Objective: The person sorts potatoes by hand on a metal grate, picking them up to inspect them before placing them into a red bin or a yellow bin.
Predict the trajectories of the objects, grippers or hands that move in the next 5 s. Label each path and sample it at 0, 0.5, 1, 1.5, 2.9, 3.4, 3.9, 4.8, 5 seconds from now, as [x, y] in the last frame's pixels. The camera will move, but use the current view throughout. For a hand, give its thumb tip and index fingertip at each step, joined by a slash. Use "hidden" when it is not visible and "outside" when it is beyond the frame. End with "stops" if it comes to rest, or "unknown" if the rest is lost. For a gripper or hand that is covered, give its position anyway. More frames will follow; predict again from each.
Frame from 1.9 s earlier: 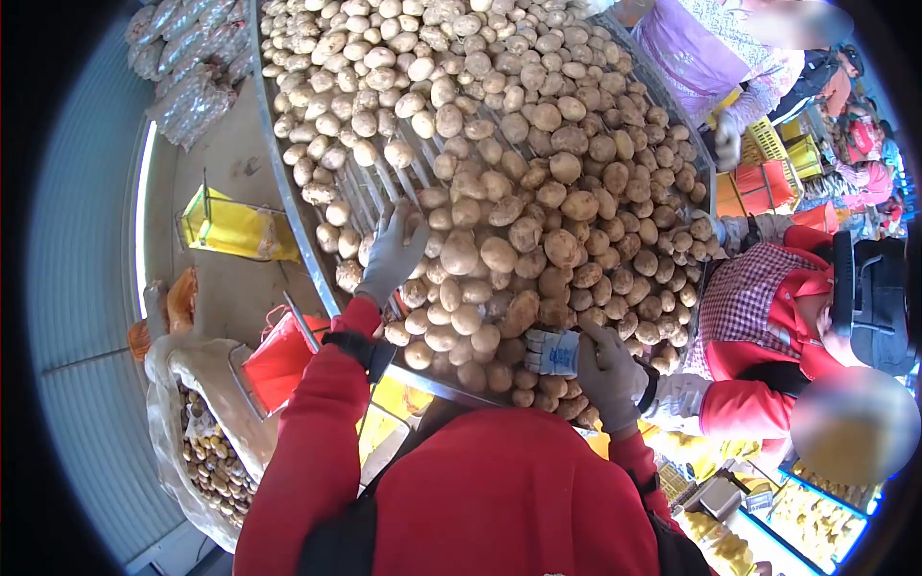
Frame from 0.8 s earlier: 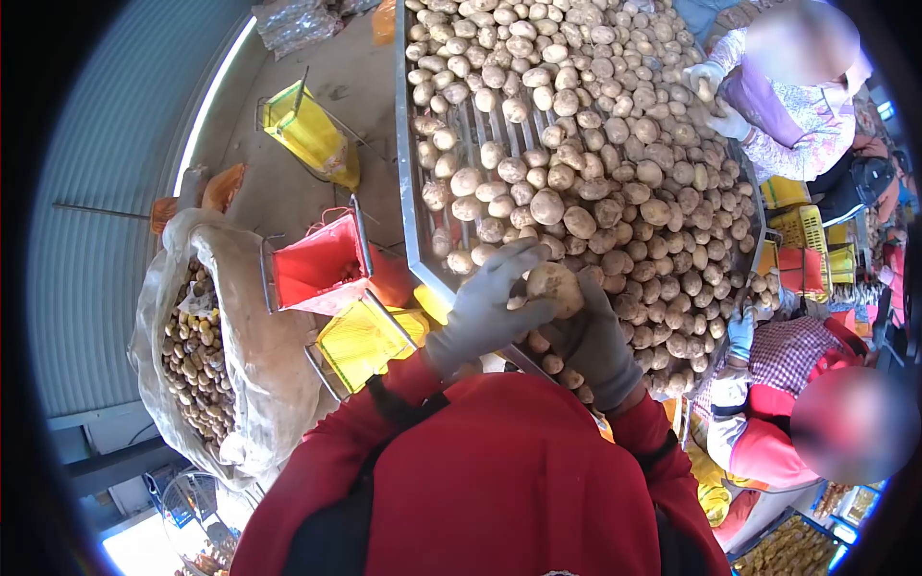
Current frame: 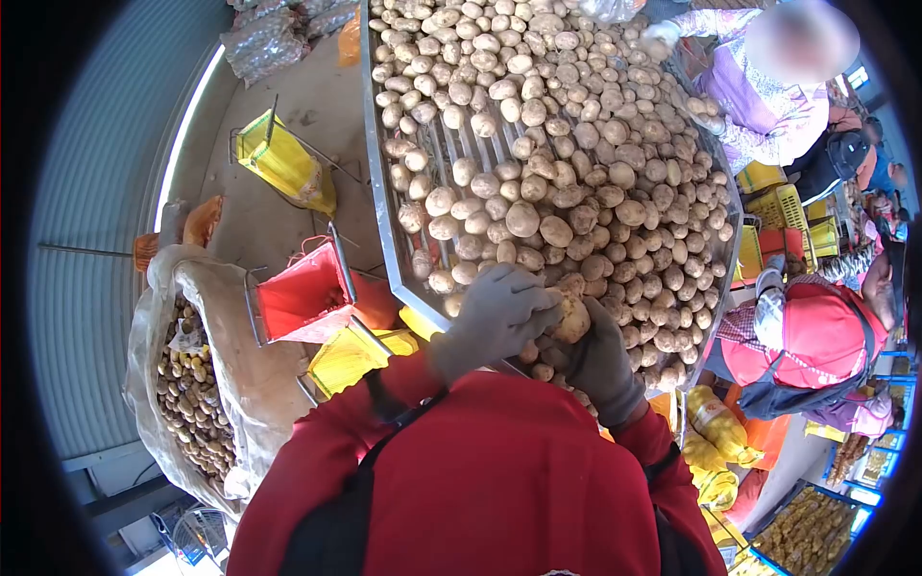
large tan potato: [566, 315] [549, 316] [550, 318] [559, 328] [498, 356] [473, 377] [465, 399] hidden hidden
large pale potato: hidden hidden hidden hidden [531, 300] [504, 315] [503, 348] hidden hidden
left hand: [548, 315]/[550, 292] [551, 325]/[560, 297] [549, 347]/[560, 274] [557, 354]/[557, 268] [515, 293]/[549, 308] [493, 320]/[525, 334] [493, 341]/[525, 341] [330, 360]/[331, 354] [402, 324]/[398, 307]
right hand: [580, 309]/[548, 299] [576, 330]/[593, 279] [577, 311]/[565, 298] [577, 300]/[571, 299] [585, 282]/[561, 269] [542, 301]/[539, 297] [542, 293]/[537, 287] [528, 353]/[523, 345] [558, 381]/[555, 370]

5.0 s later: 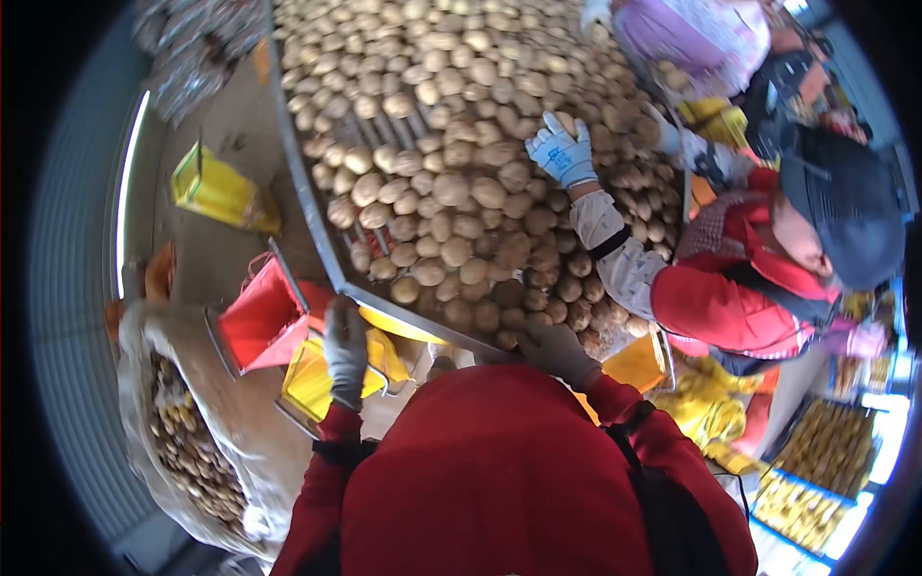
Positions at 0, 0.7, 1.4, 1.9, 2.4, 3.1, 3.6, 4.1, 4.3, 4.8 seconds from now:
round speckled potato: [449, 189] [449, 189] [444, 188] [439, 240] [453, 258] [551, 300] [548, 303] [479, 261] [472, 267] [494, 306]
oval brown potato: hidden hidden hidden hidden hidden hidden [361, 183] [431, 189] [450, 212] [473, 245]
left hand: [354, 318]/[347, 302] [481, 288]/[478, 273] [404, 281]/[415, 290] [408, 257]/[407, 238] [390, 244]/[389, 238] [455, 250]/[450, 244] [378, 204]/[374, 185] [418, 180]/[435, 167] [420, 200]/[437, 190] [455, 239]/[460, 233]
right hand: [519, 340]/[515, 329] [501, 330]/[499, 313] [439, 205]/[444, 176] [443, 255]/[423, 212] [454, 283]/[438, 222] [518, 311]/[514, 280] [540, 282]/[529, 252] [466, 206]/[454, 205] [452, 216]/[442, 216] [477, 266]/[470, 235]

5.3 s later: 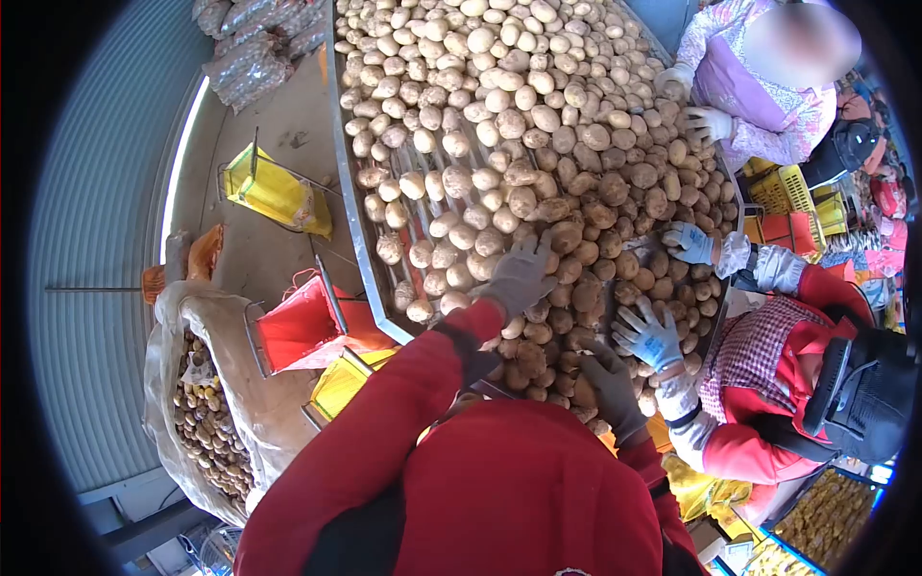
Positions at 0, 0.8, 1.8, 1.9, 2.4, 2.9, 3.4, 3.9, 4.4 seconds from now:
round speckled potato: [586, 390] [601, 378] [579, 374] [550, 376] [416, 411] [351, 424] hidden hidden hidden
oval brown potato: [545, 327] [599, 337] [584, 325] [545, 325] [386, 375] [331, 411] hidden hidden hidden
large round potato: hidden hidden [492, 291] [461, 314] [370, 403] [333, 461] [378, 413] [430, 394] [419, 393]
left hand: [546, 271]/[543, 241] [556, 282]/[567, 251] [513, 326]/[497, 269] [484, 343]/[463, 292] [344, 393]/[375, 378] [333, 459]/[340, 436] [357, 416]/[353, 396] [395, 374]/[395, 377] [424, 409]/[405, 372]
right hand: [586, 360]/[579, 345] [618, 337]/[592, 321] [606, 332]/[570, 314] [564, 330]/[530, 311] [402, 394]/[377, 372] [349, 425]/[334, 415] [385, 440]/[362, 387] [426, 417]/[425, 360] [438, 382]/[439, 388]

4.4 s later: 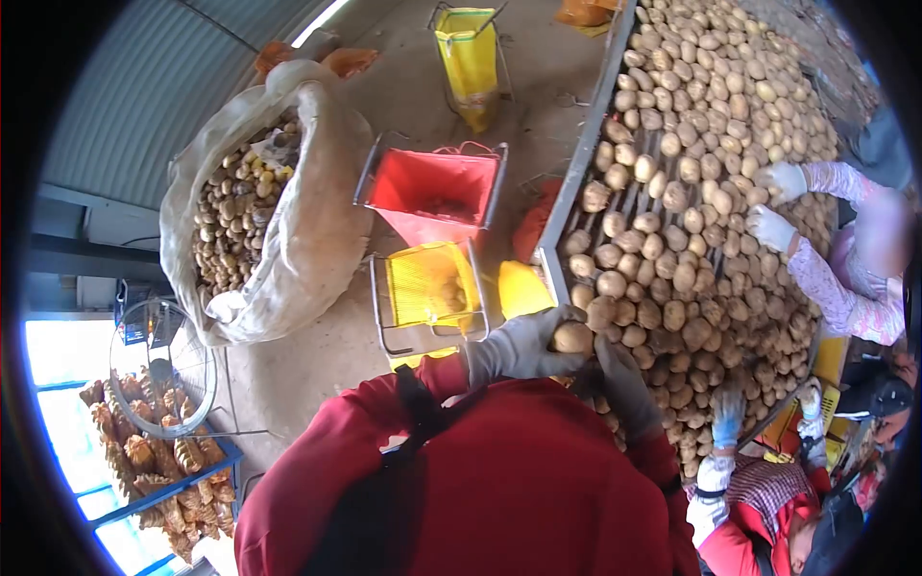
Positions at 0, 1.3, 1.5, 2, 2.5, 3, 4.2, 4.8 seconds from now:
dirt-covered brown potato: hidden hidden [710, 395] [686, 366] [623, 340] [618, 348] [632, 347] [660, 358]
left hand: [566, 357]/[572, 312] [640, 366]/[652, 353] [650, 363]/[660, 348] [674, 355]/[680, 341] [605, 317]/[603, 300] [605, 335]/[618, 321] [640, 364]/[647, 337] [692, 342]/[693, 348]
right hand: [600, 344]/[583, 347] [708, 403]/[726, 388] [711, 397]/[718, 382] [707, 379]/[685, 347] [596, 370]/[637, 317] [596, 375]/[648, 329] [711, 356]/[724, 344] [719, 376]/[732, 332]

